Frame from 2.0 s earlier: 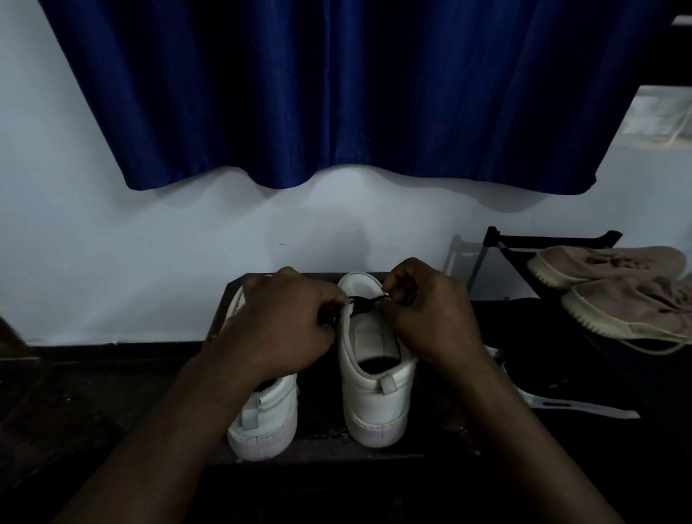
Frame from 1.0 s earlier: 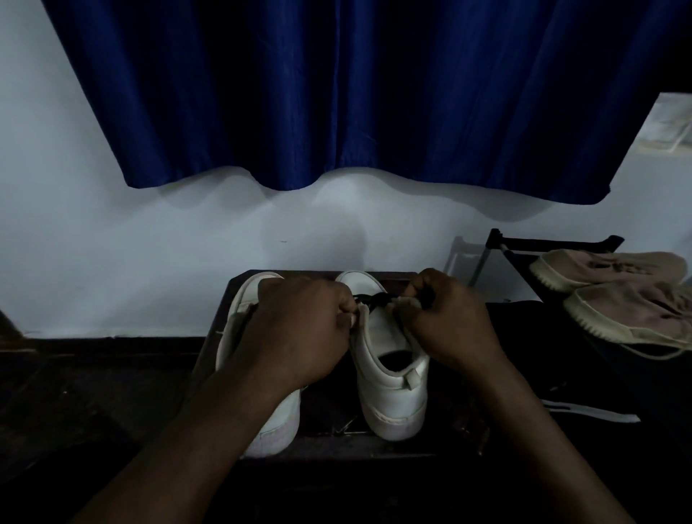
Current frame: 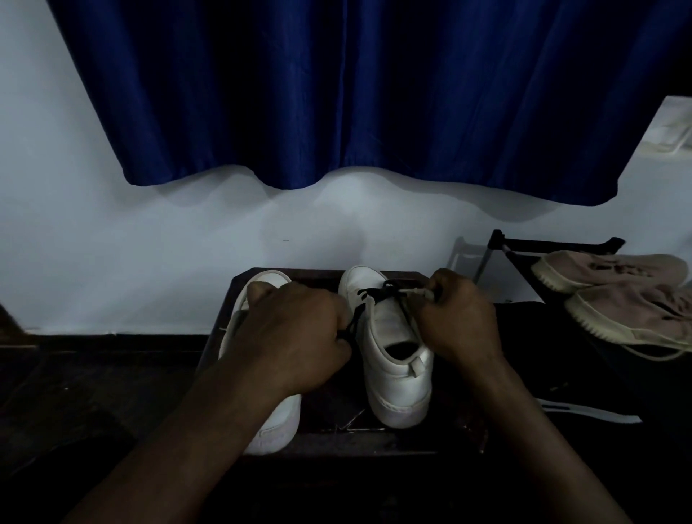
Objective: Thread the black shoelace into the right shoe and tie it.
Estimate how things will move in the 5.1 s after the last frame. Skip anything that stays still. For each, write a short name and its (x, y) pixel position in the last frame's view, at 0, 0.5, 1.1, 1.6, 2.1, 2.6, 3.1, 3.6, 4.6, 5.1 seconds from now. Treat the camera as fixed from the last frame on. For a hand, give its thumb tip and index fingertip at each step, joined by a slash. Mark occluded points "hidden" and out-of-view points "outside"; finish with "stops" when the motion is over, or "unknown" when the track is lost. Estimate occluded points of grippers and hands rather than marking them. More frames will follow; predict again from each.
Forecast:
black shoelace: (376, 294) (380, 293) (378, 292) (384, 289) (385, 285) (385, 286) (380, 287) (377, 289) (360, 290) (358, 254)
left hand: (346, 332)/(341, 326) (366, 307)/(352, 316) (361, 304)/(363, 298) (333, 336)/(340, 339) (364, 294)/(362, 298) (345, 322)/(337, 321) (358, 296)/(356, 303) (345, 300)/(344, 309) (340, 253)/(342, 249) (338, 238)/(342, 236)
right hand: (413, 292)/(428, 303) (412, 290)/(427, 303) (411, 288)/(422, 301) (426, 285)/(432, 297) (412, 284)/(420, 293) (428, 282)/(433, 298) (410, 286)/(420, 296) (414, 289)/(423, 301) (380, 284)/(397, 292) (376, 261)/(375, 257)

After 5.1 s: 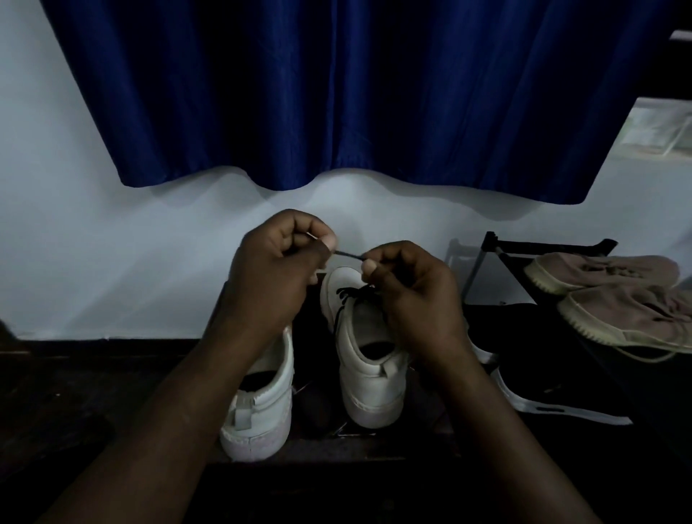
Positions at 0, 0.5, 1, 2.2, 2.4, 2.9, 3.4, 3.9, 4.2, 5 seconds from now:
white sneaker: (370, 350) (370, 350) (370, 350) (370, 350) (370, 350) (370, 350) (380, 355) (384, 355) stops
black shoelace: (348, 257) (353, 272) (370, 252) (349, 272) (358, 279) (373, 276) (380, 296) (386, 299) (385, 298) (410, 300)
left hand: (328, 242)/(331, 239) (343, 266)/(345, 255) (330, 242)/(341, 245) (318, 272)/(320, 273) (365, 296)/(374, 245) (377, 282)/(376, 270) (370, 293)/(369, 292) (375, 291)/(377, 297) (374, 292)/(370, 300) (377, 283)/(369, 297)
right hand: (367, 264)/(366, 260) (362, 274)/(362, 239) (428, 257)/(421, 258) (376, 271)/(364, 261) (368, 282)/(374, 270) (382, 278)/(389, 266) (398, 301)/(394, 306) (404, 309)/(399, 303) (401, 307)/(396, 306) (401, 310)/(387, 302)

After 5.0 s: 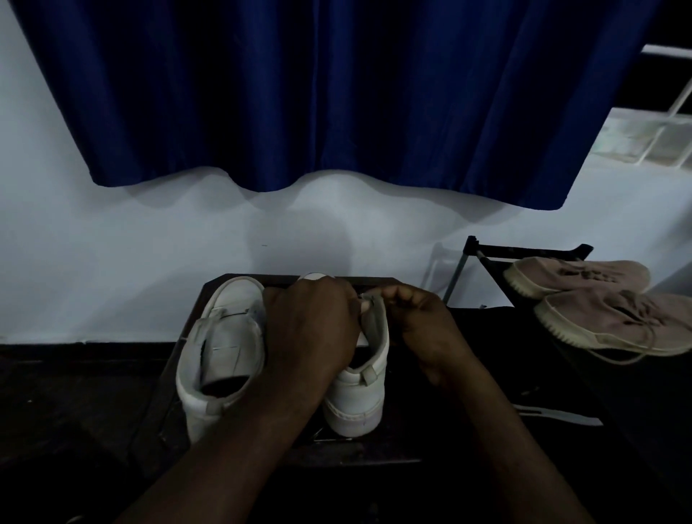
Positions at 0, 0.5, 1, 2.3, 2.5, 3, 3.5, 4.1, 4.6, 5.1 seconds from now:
black shoelace: (388, 304) (392, 294) (395, 290) (367, 306) (417, 284) (435, 292) (369, 308) (398, 274) (367, 304) (347, 302)
left hand: (355, 286)/(348, 301) (342, 305)/(347, 279) (333, 300)/(346, 280) (324, 315)/(345, 287) (333, 307)/(348, 278) (352, 297)/(348, 302) (345, 294)/(343, 293) (358, 299)/(344, 289) (333, 302)/(328, 313) (326, 301)/(325, 309)
right hand: (381, 313)/(367, 305) (393, 287)/(385, 294) (392, 291)/(379, 290) (400, 310)/(403, 333) (440, 275)/(435, 279) (455, 259)/(439, 268) (400, 301)/(397, 315) (421, 267)/(406, 265) (406, 265)/(416, 262) (358, 304)/(353, 294)

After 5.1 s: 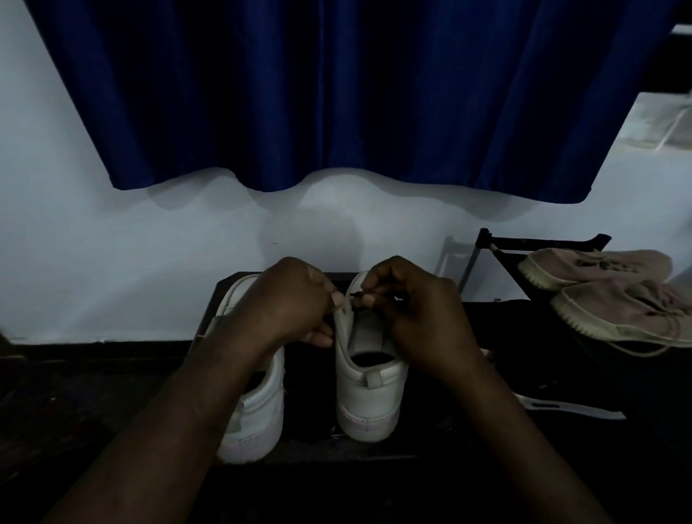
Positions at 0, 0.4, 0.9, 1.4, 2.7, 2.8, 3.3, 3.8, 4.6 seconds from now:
black shoelace: (360, 297) (360, 298) (354, 306) (358, 299) (374, 302) stops
left hand: (339, 297)/(339, 305) (339, 295)/(340, 306) (344, 294)/(341, 306) (334, 309)/(343, 316) (322, 324)/(335, 320) (295, 338)/(302, 337) (313, 334)/(321, 334) (342, 309)/(352, 306) (329, 313)/(329, 317)
right hand: (371, 300)/(366, 289) (368, 308)/(364, 294) (360, 310)/(355, 309) (356, 316)/(367, 301) (395, 307)/(404, 296) (398, 307)/(407, 294) (403, 303)/(421, 299) (399, 301)/(416, 292) (400, 306)/(403, 283)

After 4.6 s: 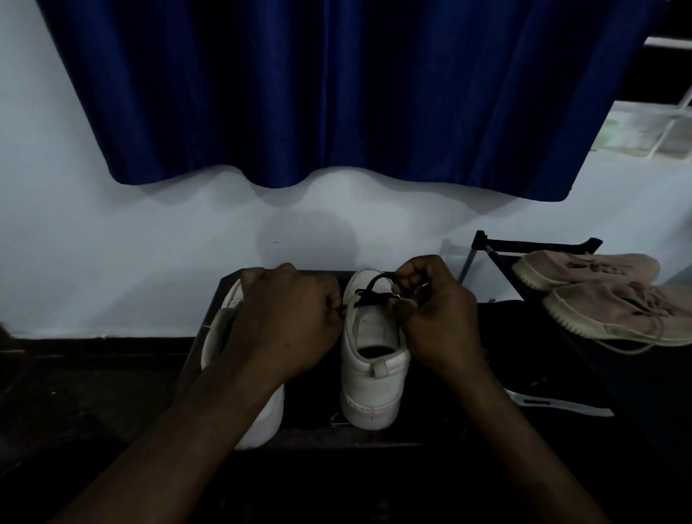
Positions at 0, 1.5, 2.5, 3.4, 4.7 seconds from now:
black shoelace: (373, 295) (367, 294) (334, 277) (333, 261) (380, 282)
left hand: (331, 307)/(331, 311) (330, 302)/(345, 291) (315, 236)/(331, 255) (310, 219)/(326, 196) (379, 284)/(379, 283)
right hand: (398, 302)/(401, 280) (386, 296)/(389, 291) (358, 275)/(362, 244) (359, 265)/(367, 263) (385, 279)/(397, 287)

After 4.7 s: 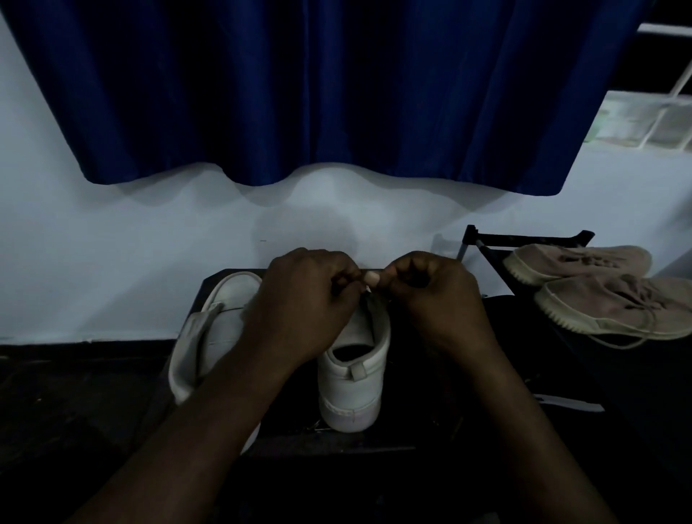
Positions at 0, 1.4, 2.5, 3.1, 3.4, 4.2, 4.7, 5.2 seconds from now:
black shoelace: (363, 281) (388, 308) (394, 305) (437, 299) (359, 295) (388, 272) (363, 292) (343, 290)
left hand: (362, 283)/(362, 282) (366, 291)/(359, 304) (358, 302)/(359, 291) (342, 302)/(354, 272) (350, 295)/(339, 261) (358, 344)/(355, 323) (368, 307)/(351, 304) (351, 322)/(334, 285)
right hand: (368, 277)/(381, 285) (386, 301)/(379, 303) (397, 306)/(401, 330) (460, 254)/(452, 252) (388, 293)/(396, 319) (394, 273)/(394, 283) (362, 319)/(360, 286) (359, 308)/(351, 296)

